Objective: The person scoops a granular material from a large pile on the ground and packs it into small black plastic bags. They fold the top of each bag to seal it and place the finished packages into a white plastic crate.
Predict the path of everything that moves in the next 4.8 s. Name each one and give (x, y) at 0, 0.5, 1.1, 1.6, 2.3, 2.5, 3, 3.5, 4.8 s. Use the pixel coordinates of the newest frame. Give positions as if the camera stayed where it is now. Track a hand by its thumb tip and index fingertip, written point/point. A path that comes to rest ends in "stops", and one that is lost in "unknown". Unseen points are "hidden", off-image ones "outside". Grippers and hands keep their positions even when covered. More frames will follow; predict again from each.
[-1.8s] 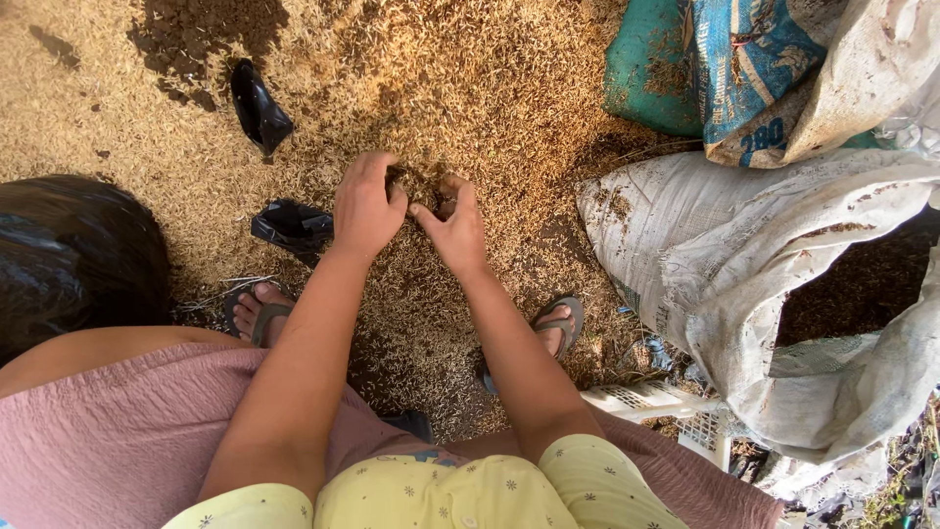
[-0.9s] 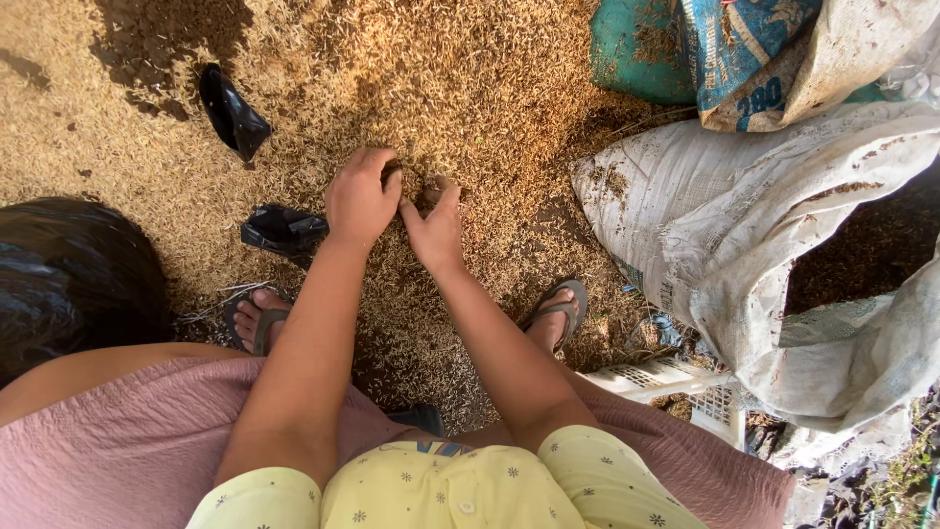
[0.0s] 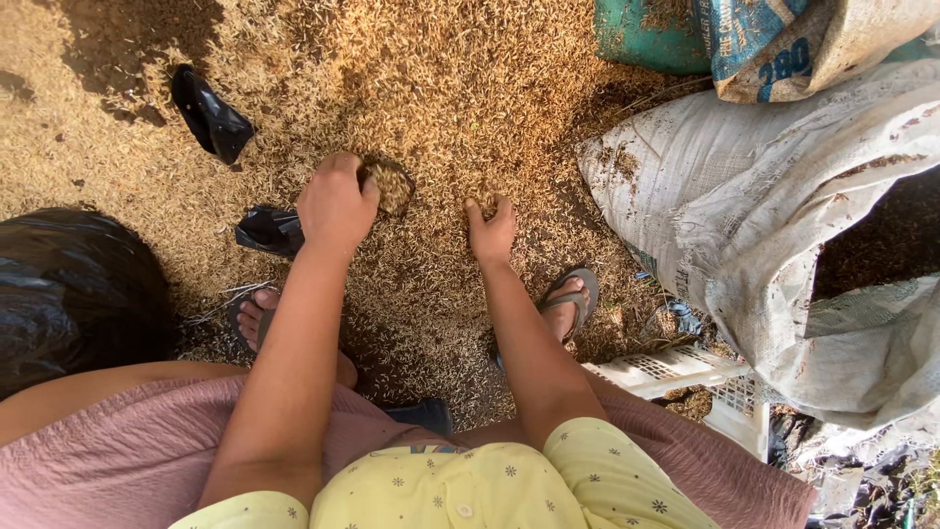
left hand: (373, 181)/(359, 170) (363, 183)/(366, 163) (366, 173)/(362, 176) (371, 170)/(356, 165) (386, 166)/(378, 172) (372, 161)/(367, 163) (386, 167)/(389, 158) (381, 174)/(368, 171) (378, 170)/(373, 164)
right hand: (469, 203)/(496, 201) (419, 155)/(416, 156) (384, 200)/(380, 186) (396, 199)/(421, 171) (396, 188)/(395, 181) (389, 195)/(414, 169) (405, 198)/(409, 178) (413, 180)/(407, 175) (425, 172)/(423, 166)

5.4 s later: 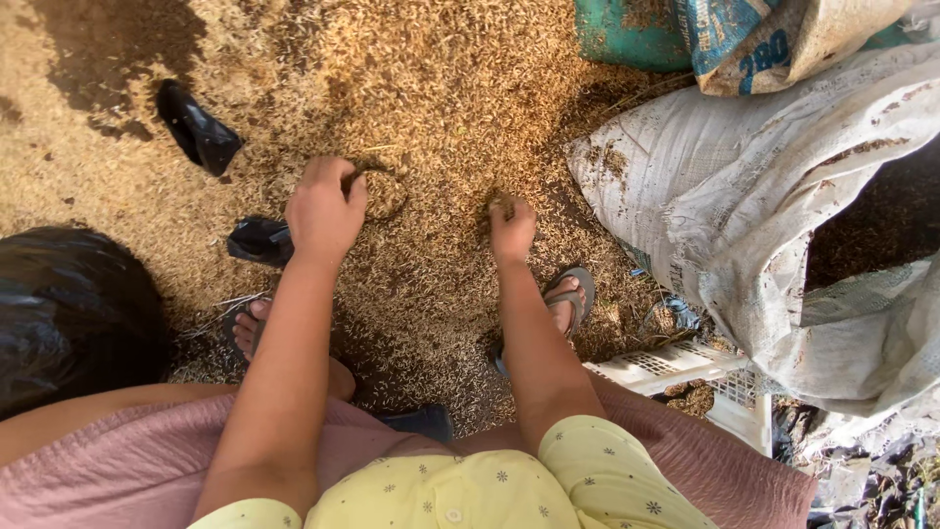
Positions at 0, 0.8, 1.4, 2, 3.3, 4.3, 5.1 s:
small black plastic bag of husk mix: (378, 191) (372, 184) (375, 181) (371, 183) (372, 183) (376, 188) (891, 361)
left hand: (359, 177)/(347, 174) (362, 178)/(353, 180) (367, 201)/(347, 173) (361, 192)/(351, 188) (360, 178)/(352, 183) (364, 176)/(355, 164) (299, 155)/(301, 141)
right hand: (492, 206)/(505, 194) (377, 194)/(375, 184) (379, 210)/(399, 179) (388, 192)/(397, 185) (370, 195)/(377, 173) (386, 193)/(401, 186) (927, 373)/(891, 353)

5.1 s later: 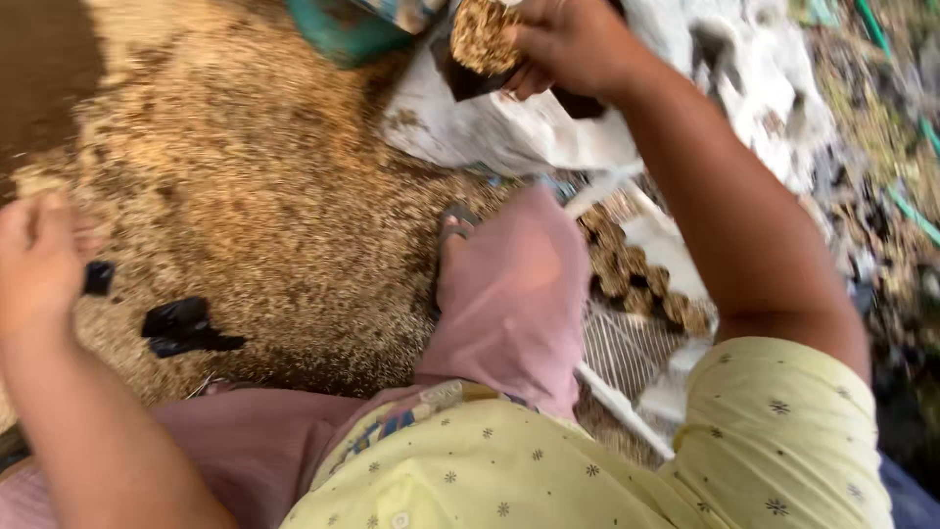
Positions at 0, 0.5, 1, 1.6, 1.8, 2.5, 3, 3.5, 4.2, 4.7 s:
small black plastic bag of husk mix: (479, 47) (692, 302) (584, 284) (592, 281) (592, 281) hidden hidden hidden hidden hidden
small empty black plastic bag: (178, 325) (178, 325) (178, 325) (178, 325) (178, 325) (181, 348) (227, 249) (212, 238) (196, 241) (205, 227)
right hand: (514, 39)/(506, 49) (702, 312)/(690, 308) (591, 290)/(591, 290) (603, 288)/(598, 295) (628, 290)/(619, 302) (621, 208)/(633, 188) (265, 306)/(236, 282) (219, 270)/(228, 268) (188, 285)/(229, 280) (199, 273)/(225, 274)

